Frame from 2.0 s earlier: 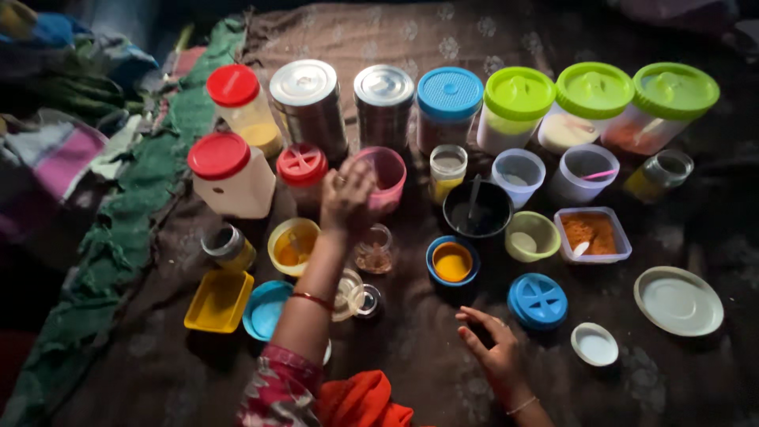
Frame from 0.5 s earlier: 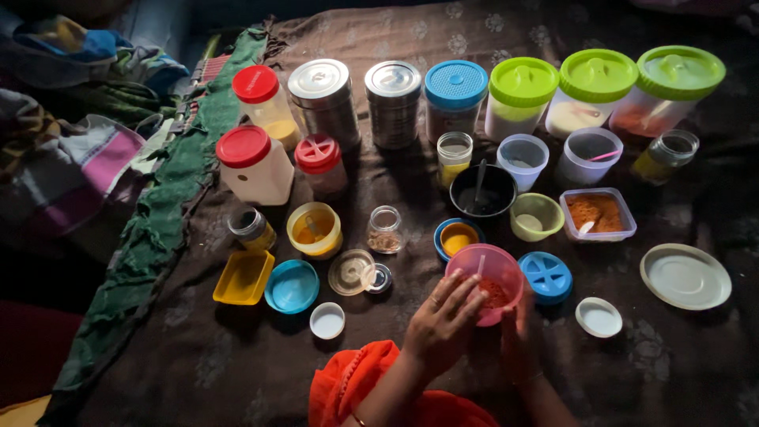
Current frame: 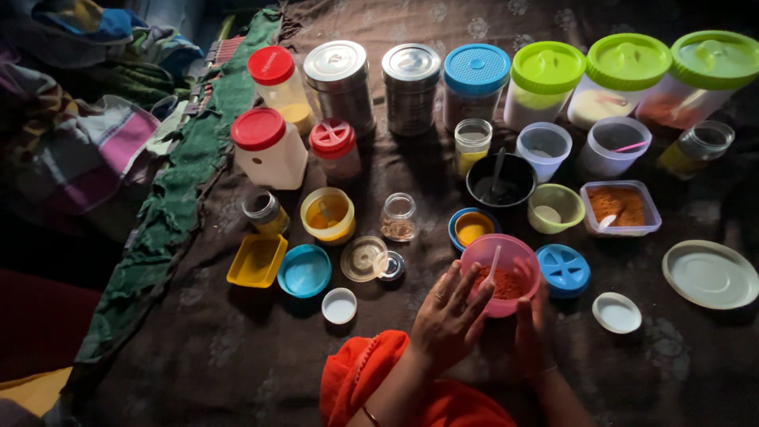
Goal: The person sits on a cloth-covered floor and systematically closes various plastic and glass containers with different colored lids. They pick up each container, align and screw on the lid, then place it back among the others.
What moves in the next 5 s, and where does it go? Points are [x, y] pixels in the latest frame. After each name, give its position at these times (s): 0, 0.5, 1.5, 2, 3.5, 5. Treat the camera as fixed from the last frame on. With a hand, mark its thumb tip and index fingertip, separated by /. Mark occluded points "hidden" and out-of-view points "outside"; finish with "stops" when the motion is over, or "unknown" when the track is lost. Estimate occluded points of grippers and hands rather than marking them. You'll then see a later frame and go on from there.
pink plastic container of red powder: [500, 275] [496, 277] [497, 279] [497, 279] [497, 302] [494, 305]
large white round lid: [710, 274] [710, 274] [710, 274] [627, 252] [502, 268] [499, 269]
left hand: [484, 314]/[491, 281] [468, 312]/[475, 292] [469, 306]/[454, 272] [465, 308]/[445, 273] [504, 325]/[490, 275] [481, 304]/[479, 282]
right hand: [526, 301]/[526, 262] [521, 302]/[529, 265] [671, 307]/[678, 296] [650, 306]/[646, 293] [478, 317]/[512, 276] [476, 317]/[522, 269]

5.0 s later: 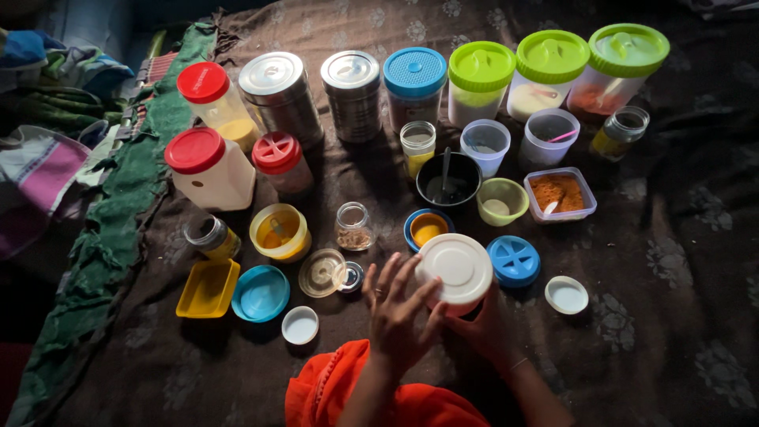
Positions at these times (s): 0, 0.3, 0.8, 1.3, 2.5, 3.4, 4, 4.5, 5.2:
pink plastic container of red powder: [457, 302] [454, 303] [461, 300] [459, 292] [466, 298] [466, 301] [461, 295] [356, 165] [342, 168]
large white round lid: [454, 268] [454, 269] [457, 267] [455, 264] [461, 263] [460, 269] [458, 262] [353, 143] [338, 142]
left hand: [441, 304]/[437, 283] [470, 302]/[429, 259] [482, 298]/[452, 244] [495, 291]/[474, 250] [494, 290]/[456, 231] [454, 311]/[477, 240] [454, 305]/[478, 229] [367, 177]/[347, 110] [404, 178]/[409, 166]
right hand: [441, 316]/[479, 263] [441, 320]/[475, 268] [446, 312]/[459, 275] [452, 307]/[467, 273] [440, 317]/[473, 263] [432, 311]/[468, 259] [438, 312]/[476, 254] [450, 296]/[460, 265] [434, 283]/[436, 251]

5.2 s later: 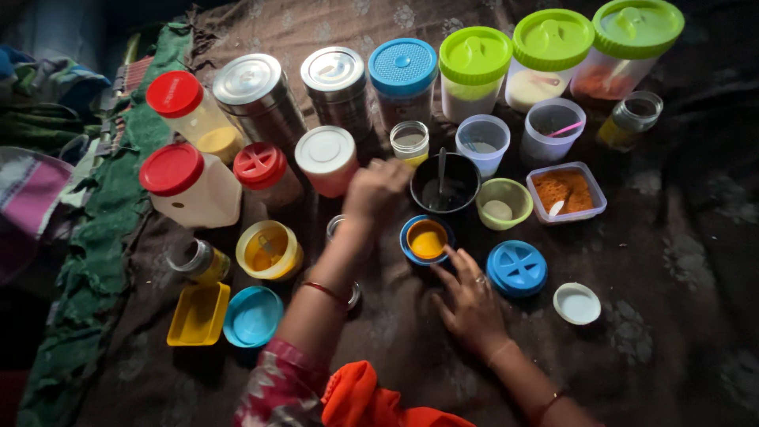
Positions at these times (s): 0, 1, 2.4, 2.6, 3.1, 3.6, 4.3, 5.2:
small orange lid: [427, 240] [435, 287] [426, 326] [427, 326] [458, 305] [450, 315] [415, 139] [395, 202]
small jar with yellow label: [410, 145] [410, 145] [410, 145] [410, 145] [410, 145] [410, 145] [417, 164] [439, 185]
blue screw lid: [426, 242] [432, 282] [436, 311] stops
black bowl with spoon: [445, 183] [441, 193] [437, 217] stops
left hand: [398, 187]/[403, 174] [424, 224]/[430, 221] [401, 302]/[408, 296] [374, 299]/[379, 295] [352, 304]/[341, 284] [462, 340]/[439, 289] [435, 152]/[396, 118] [426, 210]/[371, 170]
right hand: [435, 298]/[436, 265] [438, 311]/[441, 297] [431, 359]/[427, 347] [430, 357]/[429, 348] [461, 334]/[460, 326] [485, 313]/[473, 301] [478, 311]/[469, 304] [494, 304]/[480, 291]

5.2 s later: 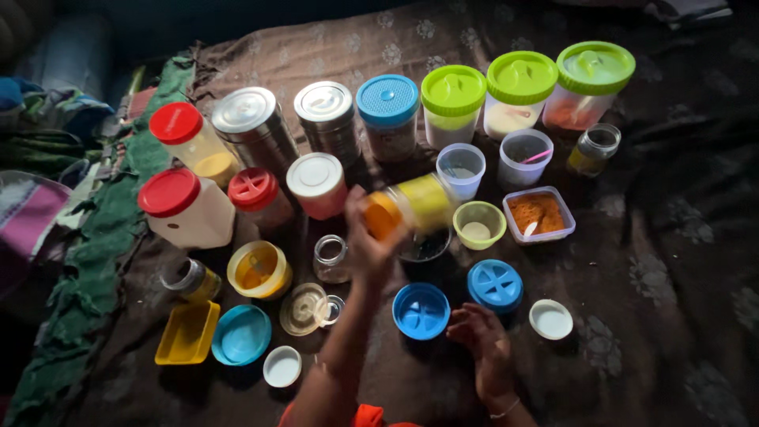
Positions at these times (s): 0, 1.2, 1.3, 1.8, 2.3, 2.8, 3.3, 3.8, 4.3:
small orange lid: [381, 217] [438, 316] [434, 316] [434, 312] [433, 318] [434, 316] stops
small jar with yellow label: [423, 203] [478, 317] [476, 318] [474, 316] [472, 319] [472, 318] stops
left hand: [410, 225]/[359, 188] [457, 357]/[443, 281] [451, 324]/[427, 271] [441, 308]/[425, 287] [440, 334]/[436, 290] [438, 333]/[435, 280] [443, 324]/[422, 282] [445, 337]/[444, 283] [449, 337]/[433, 281]
right hand: [477, 316]/[464, 305] [499, 313]/[488, 288] [497, 314]/[486, 289] [495, 312]/[486, 288] [495, 316]/[485, 289] [493, 316]/[484, 288] [495, 312]/[485, 288] stops

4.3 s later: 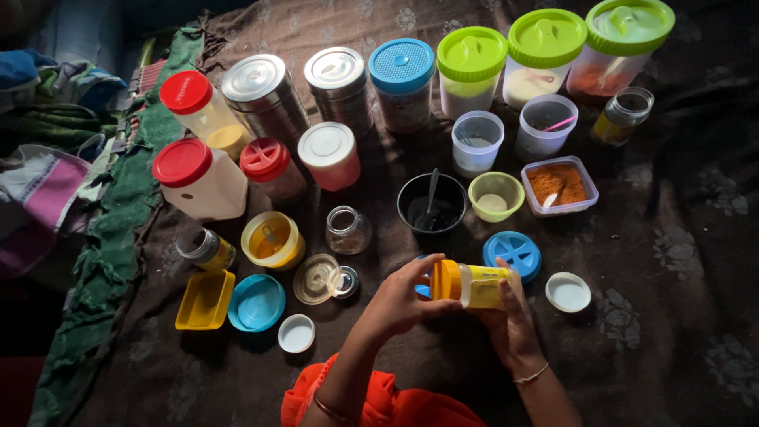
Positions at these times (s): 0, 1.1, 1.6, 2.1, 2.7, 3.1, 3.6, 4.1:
pink plastic container of red powder: [333, 168] [333, 168] [333, 168] [333, 168] [333, 168] [341, 172] [352, 174] [345, 175]
large white round lid: [326, 144] [326, 144] [326, 144] [326, 144] [326, 144] [334, 146] [344, 147] [338, 151]
small orange lid: [446, 283] [474, 288] [399, 135] [415, 134] [409, 135] stops
small jar with yellow label: [486, 287] [507, 289] [419, 137] [417, 159] [411, 162] stops
left hand: [457, 308]/[442, 253] [484, 325]/[475, 248] [416, 151]/[383, 110] [422, 149]/[403, 115] [375, 143]/[353, 113] [356, 171]/[334, 126] [368, 172]/[347, 122] [468, 164]/[481, 130]
right hand: [507, 283]/[497, 259] [530, 278]/[494, 263] [511, 277]/[481, 264] [489, 280]/[475, 270] stops

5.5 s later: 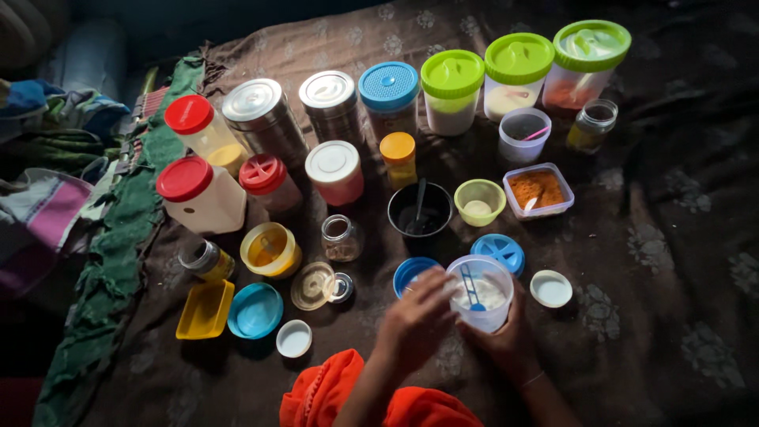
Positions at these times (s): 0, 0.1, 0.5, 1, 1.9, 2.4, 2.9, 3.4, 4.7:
blue screw lid: [416, 279] [416, 279] [421, 289] [394, 280] [449, 294] [443, 288] [432, 291] [427, 294] [433, 288]
translucent container of white powder: [479, 292] [489, 288] [485, 288] [462, 297] [467, 315] [461, 311] [452, 311] [449, 310] [452, 303]
left hand: [451, 313]/[454, 292] [424, 294]/[419, 268] [397, 287]/[389, 283] [385, 280]/[369, 273] [476, 311]/[446, 257] [468, 302]/[435, 254] [459, 313]/[419, 259] [452, 308]/[416, 259] [441, 327]/[437, 247]
right hand: [460, 324]/[498, 275] [464, 315]/[505, 270] [462, 316]/[500, 270] [450, 330]/[485, 272] [446, 327]/[474, 275] [440, 330]/[469, 273] [428, 324]/[458, 275] [429, 324]/[448, 276] [425, 322]/[455, 267]

